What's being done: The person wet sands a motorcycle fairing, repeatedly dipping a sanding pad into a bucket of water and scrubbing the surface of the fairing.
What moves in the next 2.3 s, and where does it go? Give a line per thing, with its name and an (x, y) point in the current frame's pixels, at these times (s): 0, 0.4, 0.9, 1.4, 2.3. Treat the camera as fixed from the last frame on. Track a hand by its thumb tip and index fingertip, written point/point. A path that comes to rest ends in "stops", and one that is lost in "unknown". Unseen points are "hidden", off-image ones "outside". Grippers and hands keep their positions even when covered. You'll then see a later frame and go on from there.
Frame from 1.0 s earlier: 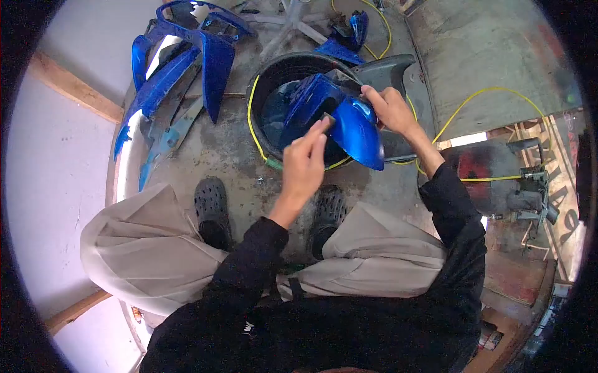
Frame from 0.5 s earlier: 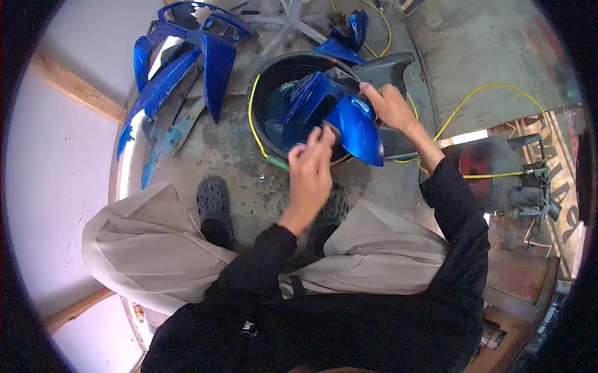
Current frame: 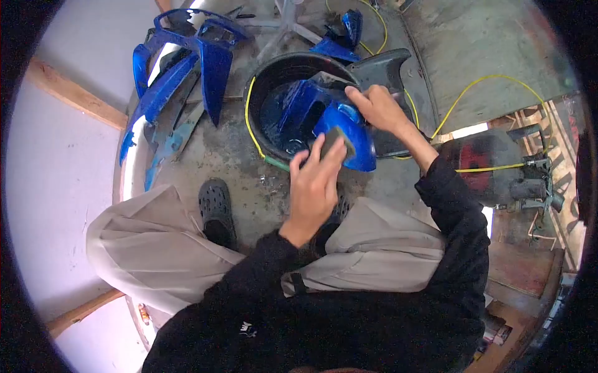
small sanding pad: (336, 143) (339, 144) (340, 130) (337, 126) (337, 135)
left hand: (335, 164)/(344, 148) (335, 162)/(343, 146) (334, 149)/(344, 132) (332, 145)/(341, 127) (332, 156)/(337, 138)
right hand: (346, 90)/(365, 108) (352, 84)/(367, 100) stops

